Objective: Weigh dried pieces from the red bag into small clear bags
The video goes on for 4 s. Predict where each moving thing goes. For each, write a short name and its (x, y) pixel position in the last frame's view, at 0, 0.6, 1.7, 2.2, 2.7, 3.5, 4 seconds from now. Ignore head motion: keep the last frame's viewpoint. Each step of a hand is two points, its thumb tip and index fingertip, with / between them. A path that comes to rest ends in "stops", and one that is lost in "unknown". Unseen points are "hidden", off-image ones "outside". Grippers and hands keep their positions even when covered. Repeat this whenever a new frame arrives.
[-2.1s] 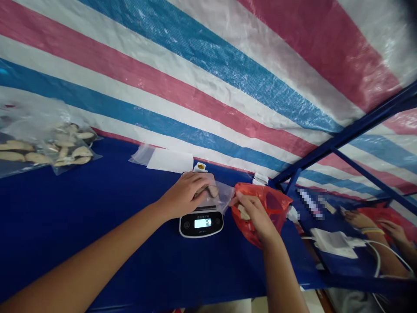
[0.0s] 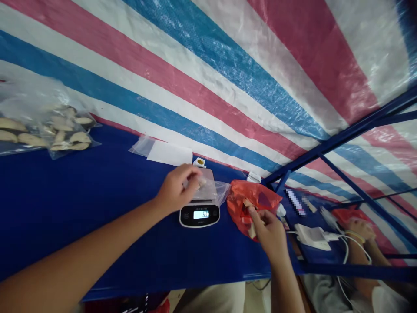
small clear plastic bag: (211, 190) (211, 190) (204, 181) (204, 182) stops
handful of dried slices: (251, 219) (235, 200) (209, 183) hidden hidden hidden hidden
left hand: (197, 178)/(201, 180) (187, 166)/(188, 168) (201, 190)/(208, 176) (184, 162)/(185, 157) (174, 151)/(174, 153) (179, 157)/(174, 175) (183, 158)/(181, 169)
right hand: (251, 208)/(258, 225) (236, 195)/(234, 193) (214, 179)/(214, 180) (229, 174)/(228, 183) unknown

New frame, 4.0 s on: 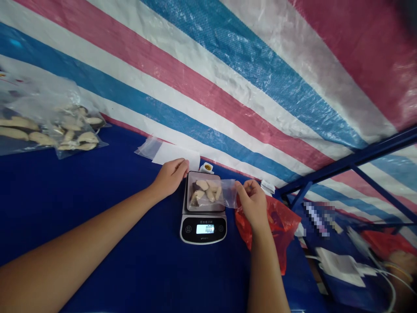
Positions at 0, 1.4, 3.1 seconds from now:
small clear plastic bag: (212, 192) (209, 191) (167, 153)
right hand: (237, 181)/(244, 190) (251, 179)/(246, 189) (181, 118)/(182, 101)

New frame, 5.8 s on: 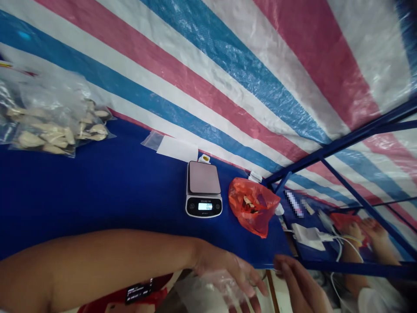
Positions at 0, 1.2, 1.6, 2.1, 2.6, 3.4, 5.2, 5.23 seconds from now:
small clear plastic bag: (208, 291) (213, 280) (213, 258) (225, 254) (224, 257) (219, 264) (232, 212) (234, 204)
handful of dried slices: hidden hidden (255, 205) (243, 222) (246, 231) (243, 235) (224, 214) (223, 213)
left hand: (253, 311)/(264, 303) (253, 284)/(255, 277) (245, 245)/(245, 241) (244, 278)/(251, 247) (245, 276)/(246, 238) (240, 281)/(248, 251) (264, 215)/(270, 194) (266, 209)/(273, 187)
right hand: (275, 256)/(272, 250) (251, 195)/(255, 192) (251, 204)/(253, 202) (242, 225)/(246, 223) (245, 238)/(249, 236) (240, 240)/(232, 237) (251, 204)/(250, 202) (251, 204)/(250, 202)

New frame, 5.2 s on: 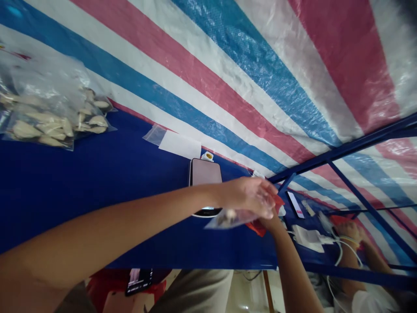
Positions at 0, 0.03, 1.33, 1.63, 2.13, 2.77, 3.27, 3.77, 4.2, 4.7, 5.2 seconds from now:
small clear plastic bag: (236, 214) (239, 205) (208, 178) stops
handful of dried slices: (228, 217) (227, 215) (205, 172) stops
handful of dried slices: hidden hidden (237, 226) (233, 223) (231, 217) (233, 215) (230, 209) (229, 205) (230, 202) (211, 187) (211, 187)
left hand: (273, 222)/(278, 199) (276, 217)/(283, 192) (183, 144)/(182, 146) (184, 145)/(182, 146) (191, 152)/(190, 154) (195, 159)/(196, 160) (188, 152)/(189, 153) (189, 152)/(189, 154) (190, 154)/(191, 155) (195, 158)/(196, 158) (181, 142)/(181, 143)
right hand: (253, 204)/(252, 201) (253, 204)/(252, 201) (236, 220)/(233, 216) (232, 219)/(229, 216) (232, 211)/(232, 212) (237, 201)/(234, 202) (233, 211)/(234, 206) (233, 207)/(233, 204) (234, 208)/(235, 205) (230, 187)/(231, 188) (233, 210)/(229, 212)

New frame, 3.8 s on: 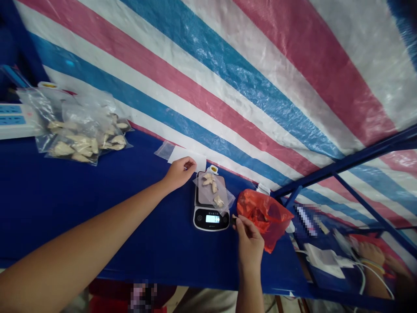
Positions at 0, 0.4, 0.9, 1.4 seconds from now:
handful of dried slices: (234, 219) (235, 216) (216, 200) (216, 200)
left hand: (195, 167)/(196, 168) (197, 168)/(197, 169) (201, 172)/(202, 172) (188, 158)/(188, 158)
right hand: (238, 221)/(238, 219) (239, 222)/(240, 220) (235, 200)/(235, 202) (238, 224)/(235, 226)

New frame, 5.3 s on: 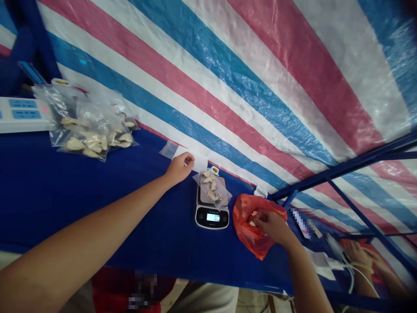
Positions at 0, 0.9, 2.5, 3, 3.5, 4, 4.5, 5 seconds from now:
small clear plastic bag: (212, 188) (217, 188) (213, 185) (214, 184) (228, 183) (215, 185) stops
left hand: (193, 162)/(194, 161) (204, 175)/(205, 174) (197, 161)/(184, 168) (198, 161)/(184, 169) (198, 161)/(184, 167) (197, 158)/(187, 169) (188, 157)/(187, 170) (187, 157)/(186, 170)
right hand: (252, 219)/(257, 224) (228, 193)/(229, 194) (241, 216)/(239, 229) (229, 184)/(233, 185) (249, 162)/(249, 163) (232, 225)/(231, 237) (236, 230)/(232, 251) (235, 226)/(227, 250)

